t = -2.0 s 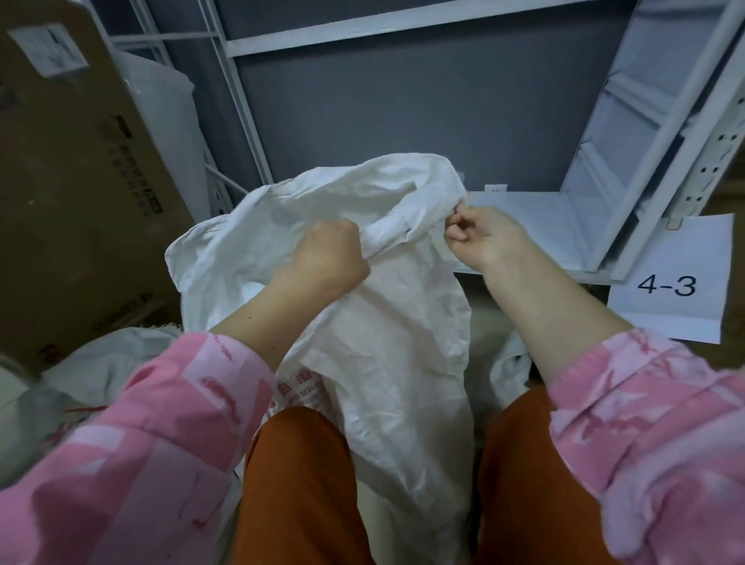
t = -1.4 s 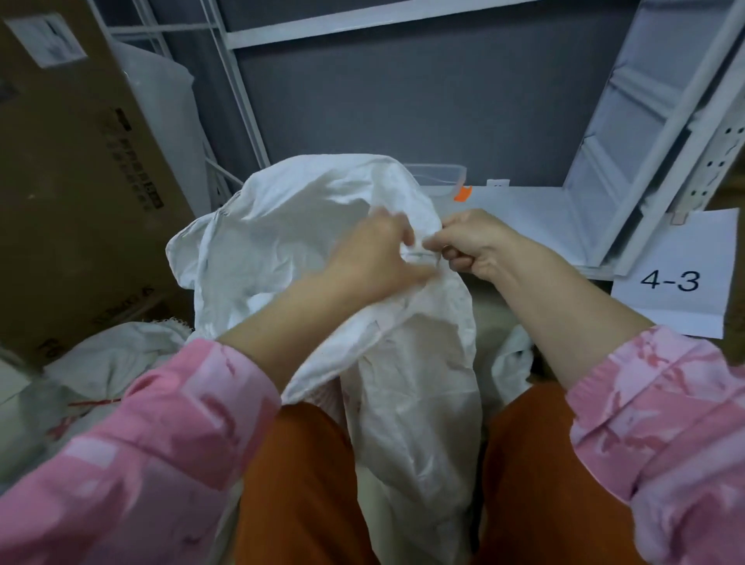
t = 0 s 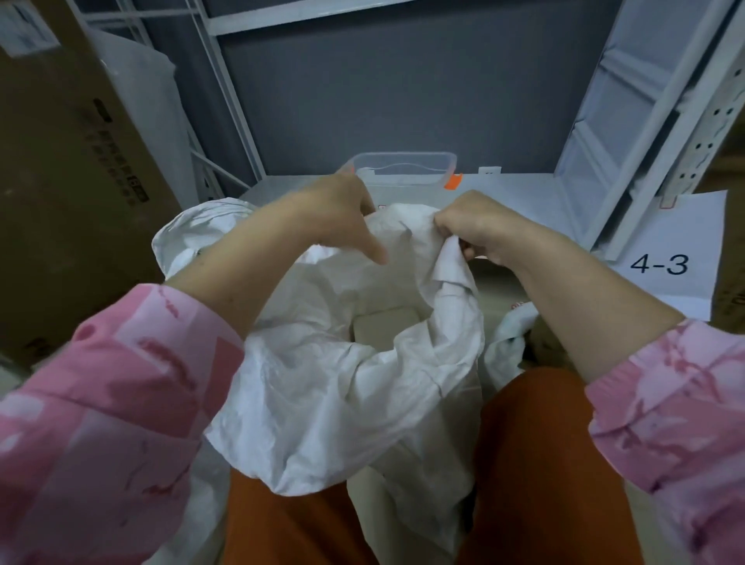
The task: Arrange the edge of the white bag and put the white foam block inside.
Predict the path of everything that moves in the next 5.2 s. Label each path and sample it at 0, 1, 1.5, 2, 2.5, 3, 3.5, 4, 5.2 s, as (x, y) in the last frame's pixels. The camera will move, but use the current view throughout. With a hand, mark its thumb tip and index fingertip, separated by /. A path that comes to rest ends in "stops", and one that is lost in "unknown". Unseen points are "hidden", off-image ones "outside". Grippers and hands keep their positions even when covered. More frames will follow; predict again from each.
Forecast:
white woven sack with red print: (367, 361) (374, 359) (376, 380) (376, 375) (381, 377) (393, 356) (397, 344) (401, 342) (411, 358)
left hand: (388, 254)/(361, 239) (357, 234)/(352, 225) (353, 236)/(354, 251) (350, 239)/(330, 256) (338, 233)/(338, 242) (339, 229)/(316, 228) (293, 249)/(271, 251) (293, 255)/(281, 262) (320, 248)/(308, 251)
right hand: (454, 231)/(450, 228) (446, 217)/(438, 219) (391, 244)/(384, 231) (431, 214)/(418, 216) (440, 210)/(422, 209) (387, 219)/(376, 218) (402, 190)/(392, 193) (407, 181)/(396, 182) (394, 202)/(376, 212)

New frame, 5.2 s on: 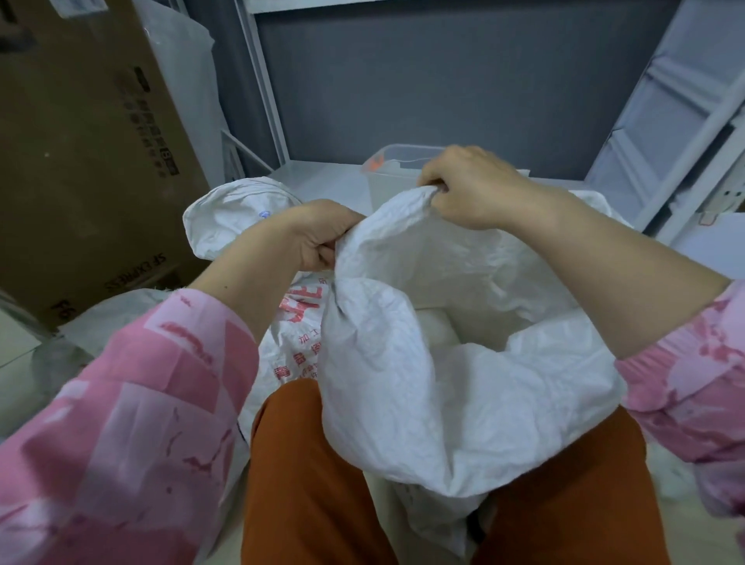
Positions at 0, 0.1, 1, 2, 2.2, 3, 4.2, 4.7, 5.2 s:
white woven sack with red print: (454, 350) (457, 348) (458, 334) (458, 327) (463, 322) (467, 335) (453, 324) (442, 328) (446, 323)
left hand: (368, 233)/(361, 233) (379, 195)/(370, 227) (358, 213)/(356, 216) (403, 263)/(421, 217) (408, 229)/(408, 224) (443, 272)/(445, 267) (400, 243)/(399, 238) (421, 277)/(415, 273) (381, 257)/(390, 252)
right hand: (451, 192)/(429, 200) (459, 196)/(449, 207) (397, 305)/(434, 272) (500, 225)/(491, 236) (476, 246)/(503, 232) (509, 232)/(493, 276) (517, 255)/(500, 255) (477, 236)/(463, 263) (473, 310)/(479, 270)

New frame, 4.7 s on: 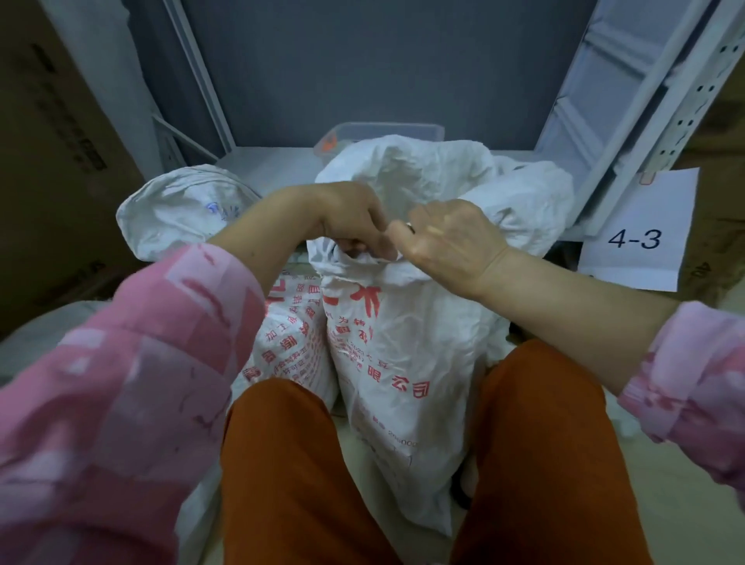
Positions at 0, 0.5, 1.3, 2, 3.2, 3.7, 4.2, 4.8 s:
white woven sack with red print: (413, 309) (417, 303) (406, 309) (398, 303) (373, 308) (372, 308) (365, 312) (362, 325)
left hand: (387, 258)/(380, 254) (344, 241)/(351, 235) (388, 268)/(383, 265) (354, 264)/(357, 247) (387, 284)/(376, 270) (350, 280)/(349, 266) (395, 284)/(365, 272) (401, 298)/(381, 284)
right hand: (441, 209)/(428, 239) (442, 287)/(446, 245) (427, 211)/(427, 247) (428, 237)/(424, 244) (407, 250)/(394, 251) (455, 248)/(436, 242) (400, 258)/(403, 265) (450, 263)/(442, 269)

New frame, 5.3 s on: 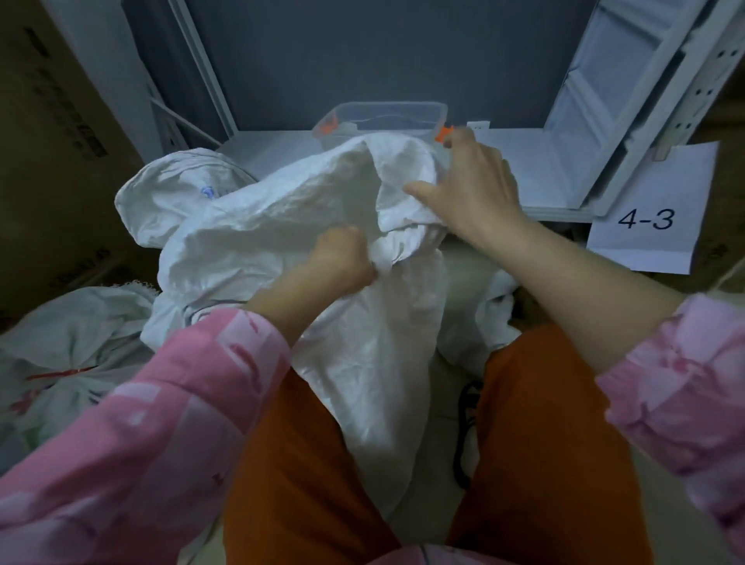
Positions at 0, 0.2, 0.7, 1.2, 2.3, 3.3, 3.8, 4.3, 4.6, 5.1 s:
white woven sack with red print: (343, 303) (346, 314) (328, 294) (340, 302) (365, 355) (378, 383) (380, 395) (387, 396) (395, 382) (413, 391)
left hand: (374, 270)/(357, 253) (370, 276)/(364, 253) (342, 276)/(343, 261) (414, 224)/(392, 192) (442, 187)/(407, 164) (400, 198)/(376, 202) (350, 242)/(344, 245) (374, 221)/(362, 230) (351, 245)/(320, 259) (345, 239)/(339, 237)
right hand: (408, 178)/(439, 157) (423, 179)/(453, 182) (424, 151)/(439, 170) (433, 218)/(435, 211) (449, 241)/(452, 236) (465, 232)/(472, 235) (468, 250)/(466, 254) (420, 224)/(425, 237) (449, 211)/(444, 219) (399, 221)/(377, 213)

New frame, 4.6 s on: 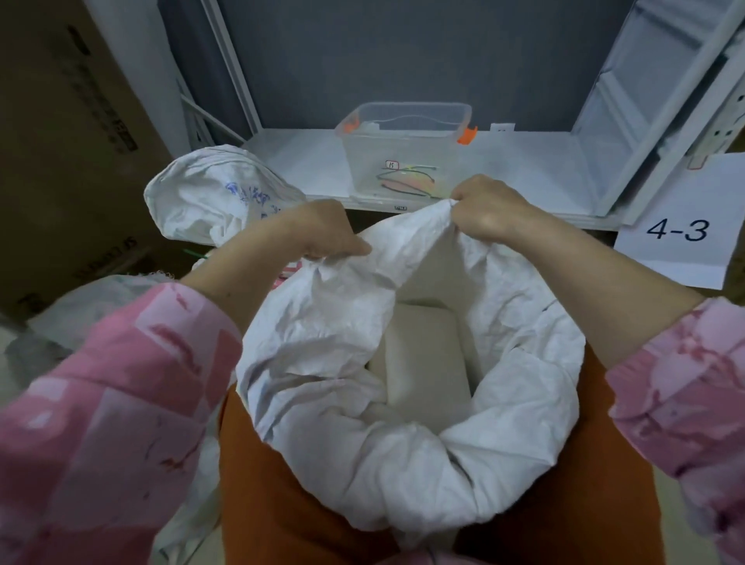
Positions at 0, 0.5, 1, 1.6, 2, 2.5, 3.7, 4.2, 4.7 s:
white woven sack with red print: (407, 384) (425, 395) (446, 381) (456, 375) (458, 370) (463, 371) (460, 369) (459, 374) (451, 381)
left hand: (369, 245)/(338, 258) (363, 239)/(358, 237) (374, 263)/(343, 282) (371, 240)/(356, 238) (366, 279)/(340, 284) (356, 271)/(354, 279) (342, 250)/(340, 264) (354, 277)/(362, 282) (366, 250)/(370, 240)
right hand: (470, 215)/(464, 222) (419, 223)/(396, 215) (461, 197)/(450, 201) (417, 214)/(393, 216) (434, 201)/(420, 196) (449, 201)/(432, 197) (413, 235)/(412, 241) (403, 243)/(389, 247) (395, 247)/(391, 247)

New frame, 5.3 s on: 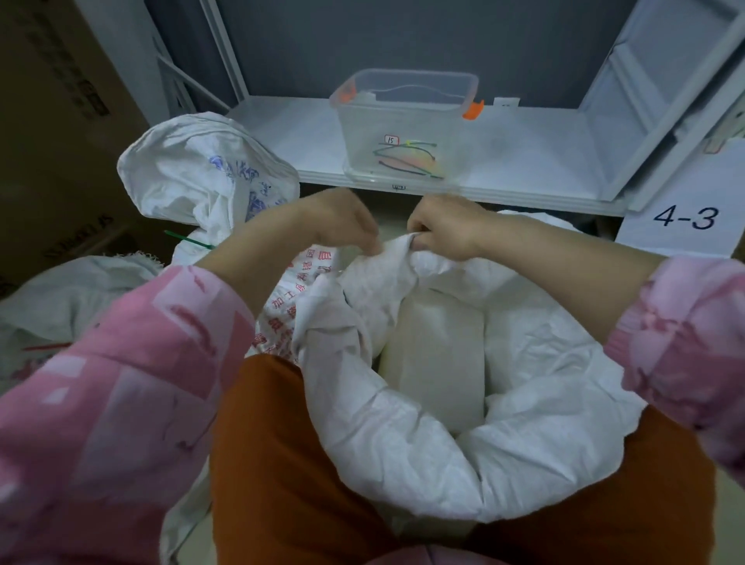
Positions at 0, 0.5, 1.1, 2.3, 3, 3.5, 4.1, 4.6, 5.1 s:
white woven sack with red print: (460, 379) (442, 374) (423, 373) (403, 361) (402, 357) (400, 312) (396, 312) (402, 319) (401, 302)
left hand: (383, 247)/(378, 240) (368, 242)/(378, 247) (331, 232)/(333, 236) (446, 231)/(456, 201) (439, 204)/(433, 202) (484, 290)/(435, 271) (420, 253)/(439, 237) (403, 318)/(383, 304) (367, 297)/(381, 292)
right hand: (410, 241)/(425, 248) (441, 240)/(447, 220) (440, 228)/(429, 230) (475, 222)/(465, 216) (502, 268)/(506, 259) (467, 233)/(482, 226) (470, 262)/(470, 253) (481, 261)/(474, 276) (443, 295)/(438, 250)

